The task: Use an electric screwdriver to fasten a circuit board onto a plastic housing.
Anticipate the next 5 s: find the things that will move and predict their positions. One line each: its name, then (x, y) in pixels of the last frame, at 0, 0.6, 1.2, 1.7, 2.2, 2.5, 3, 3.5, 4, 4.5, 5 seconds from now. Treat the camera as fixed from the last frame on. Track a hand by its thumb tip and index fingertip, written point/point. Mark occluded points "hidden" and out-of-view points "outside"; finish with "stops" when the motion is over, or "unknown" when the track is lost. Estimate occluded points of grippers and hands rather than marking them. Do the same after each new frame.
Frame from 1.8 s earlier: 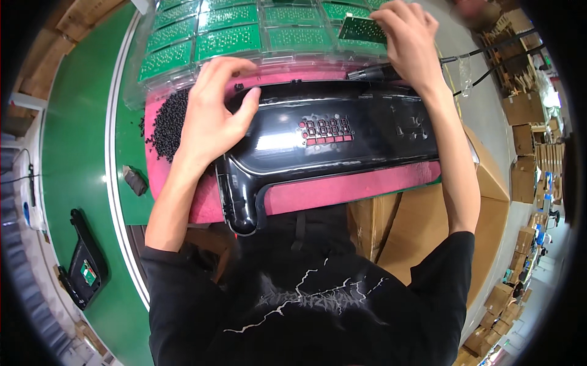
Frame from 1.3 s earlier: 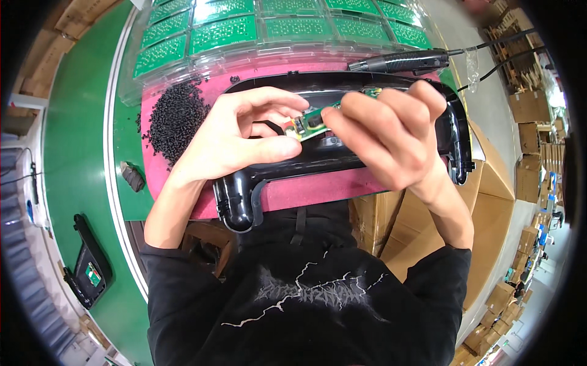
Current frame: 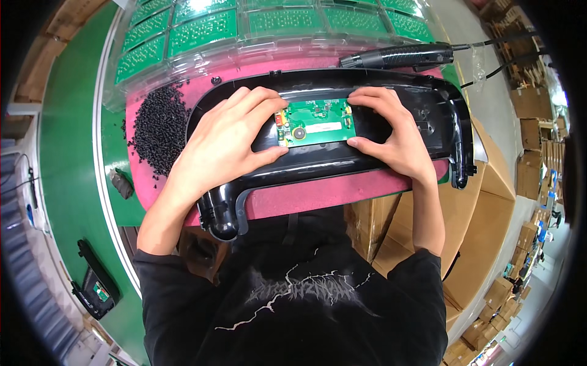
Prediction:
green circuit board: (316, 123) (306, 120) (306, 118) (271, 116) stops
black electric screwdriver: (400, 57) (400, 57) (400, 57) (403, 58) (376, 23) (337, 65) (338, 113) (328, 123) (347, 108) (381, 79) (373, 60)
left hand: (279, 146)/(281, 105) (267, 146)/(275, 105) (274, 147)/(279, 101) (186, 117)/(181, 95) (180, 103)/(183, 94) (217, 106)/(218, 90) (229, 123)/(238, 110) (233, 126)/(239, 112) (237, 117)/(243, 94) (247, 123)/(253, 111) (232, 134)/(262, 115)
right hand: (358, 141)/(354, 102) (348, 138)/(345, 99) (351, 140)/(349, 97) (437, 53)/(439, 39) (381, 2)/outside (397, 23)/outside (464, 193)/(452, 78) (433, 243)/(446, 107) (471, 188)/(461, 82) (378, 63)/(366, 41) (353, 52)/(339, 35)

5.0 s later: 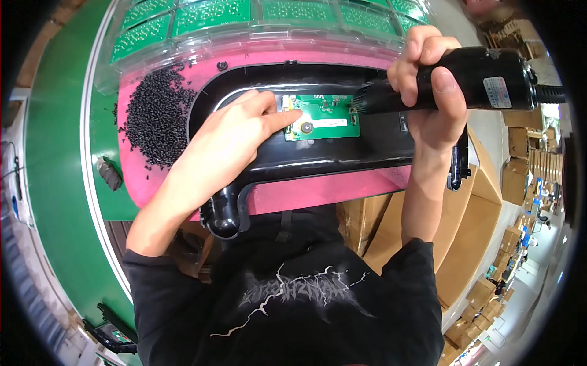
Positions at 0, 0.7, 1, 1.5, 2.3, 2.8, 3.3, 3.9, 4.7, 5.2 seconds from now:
black electric screwdriver: (445, 84) (425, 141) (422, 146) (419, 121) (379, 73) (380, 80) (417, 150) (418, 170) (393, 151) (440, 174)
left hand: (257, 130)/(295, 110) (293, 131)/(308, 101) (290, 139)/(295, 116) (264, 107)/(270, 99) (272, 107)/(279, 75) (276, 111)/(285, 75) (288, 131)/(295, 98) (270, 101)/(273, 98) (285, 119)/(288, 106) (289, 137)/(296, 127)
right hand: (443, 80)/(427, 52) (535, 196)/(524, 138) (543, 219)/(535, 151) (526, 159)/(490, 66) (394, 42)/(372, 30) (388, 49)/(377, 28) (539, 224)/(532, 157) (474, 207)/(451, 128) (417, 154)/(371, 88) (535, 265)/(536, 205)

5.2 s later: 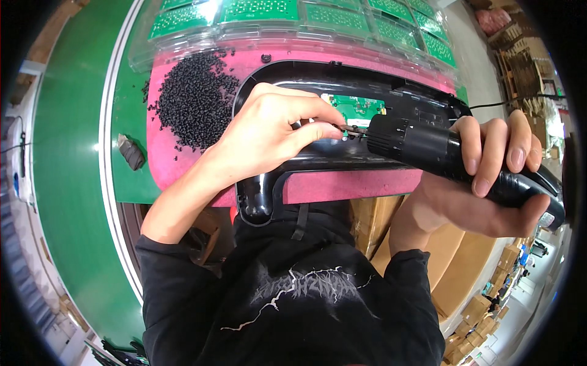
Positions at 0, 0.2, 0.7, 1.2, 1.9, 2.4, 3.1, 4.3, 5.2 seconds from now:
black plastic housing: (353, 149) (353, 149) (353, 149) (353, 149) (353, 149) (353, 149) (420, 144) hidden hidden
green circuit board: (356, 113) (356, 113) (356, 113) (356, 113) (356, 113) (356, 113) (385, 152) hidden hidden
black electric screwdriver: (459, 157) (455, 159) (478, 148) (467, 128) (443, 100) (426, 66) (419, 61) stops
black plastic housing: hidden hidden hidden hidden hidden hidden (431, 283) (431, 283) (521, 166)
left hand: (329, 130)/(336, 121) (329, 129)/(333, 118) (317, 144)/(334, 90) (314, 146)/(336, 103) (313, 100)/(322, 85) (295, 82)/(306, 63) (282, 113)/(285, 99) (46, 124)/(51, 104) (121, 8)/outside
right hand: (542, 218)/(533, 168) (534, 232)/(526, 165) (517, 166)/(497, 122) (477, 127)/(461, 98) (465, 91)/(440, 60) (389, 59)/(383, 52) (365, 360)/(435, 338) (422, 251)/(425, 255) (479, 226)/(486, 226)

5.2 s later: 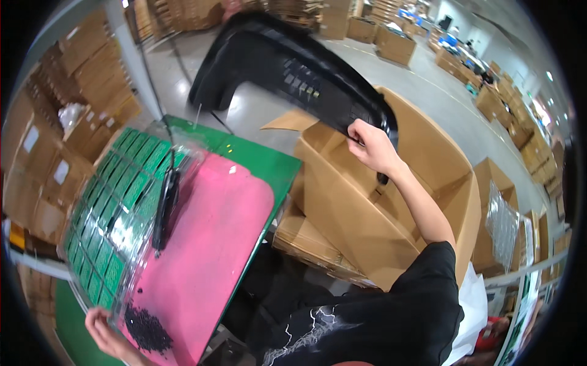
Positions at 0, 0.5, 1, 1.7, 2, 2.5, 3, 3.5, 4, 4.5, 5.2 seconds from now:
black electric screwdriver: (166, 209) (166, 209) (166, 209) (166, 209) (166, 209) (166, 209) (166, 209) (166, 209) (166, 209) (160, 202) (129, 270)
black plastic housing: (298, 78) (221, 250) (205, 262) (216, 277) stops
green circuit board: hidden (145, 165) (145, 165) (156, 260) (187, 273) (192, 273) (191, 273) (187, 274) stops
left hand: (94, 321)/(94, 308) (171, 282)/(161, 272) (158, 284)/(154, 281) (157, 285)/(129, 267) (181, 301)/(155, 272) (194, 302)/(175, 278) (195, 300)/(174, 278) (193, 299)/(173, 279) (186, 295)/(166, 277) (144, 304)/(137, 299) (156, 290)/(151, 287)
right hand: (354, 145)/(355, 137) (244, 229)/(236, 218) (154, 181)/(146, 177) (144, 257)/(137, 246) (190, 247)/(184, 244) (216, 263)/(196, 244) (218, 262)/(197, 246) (215, 262)/(194, 247) (215, 258)/(182, 229) (157, 180)/(160, 146) (126, 222)/(115, 230)

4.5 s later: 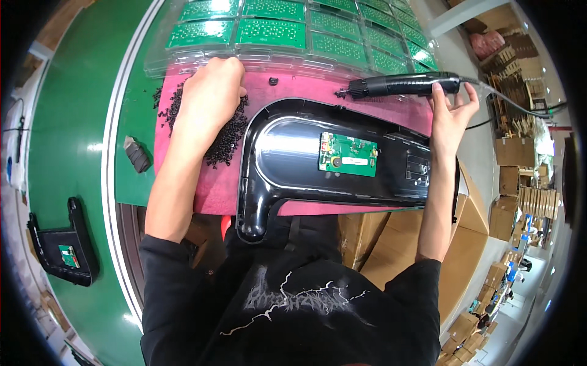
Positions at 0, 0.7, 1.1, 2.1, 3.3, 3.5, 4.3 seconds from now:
black electric screwdriver: (405, 85) (453, 152) (465, 188) (481, 212) (461, 186) (461, 182) (457, 152)
left hand: (236, 92)/(234, 79) (330, 133)/(333, 125) (334, 136)/(338, 129) (336, 137)/(330, 127) (323, 162)/(318, 150) (322, 160)/(314, 149) (320, 156)/(316, 143)
right hand: (435, 84)/(462, 81) (527, 193)/(502, 139) (519, 250)/(512, 185) (511, 252)/(497, 187) (473, 184)/(451, 141) (473, 179)/(449, 138) (449, 142)/(435, 123)

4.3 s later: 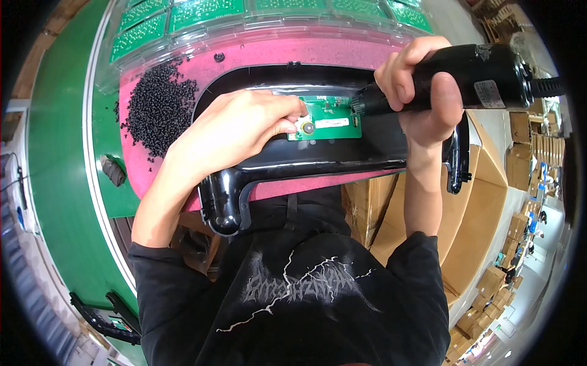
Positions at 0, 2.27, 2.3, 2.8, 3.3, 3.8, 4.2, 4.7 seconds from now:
black electric screwdriver: (440, 81) (409, 77) (410, 77) (413, 67) (404, 76) (444, 142) (420, 149) (430, 155)
left hand: (292, 127)/(284, 115) (274, 74)/(276, 63) (277, 75)/(279, 64) (284, 93)/(282, 83) (282, 107)/(278, 99) (301, 121)/(299, 112) (304, 125)/(301, 113) (301, 130)/(303, 122)
right hand: (433, 76)/(409, 58) (435, 61)/(388, 30) (426, 62)/(384, 34) (374, 66)/(358, 51) (338, 73)/(337, 51) (521, 228)/(478, 121) (500, 208)/(441, 116) (517, 243)/(491, 154)

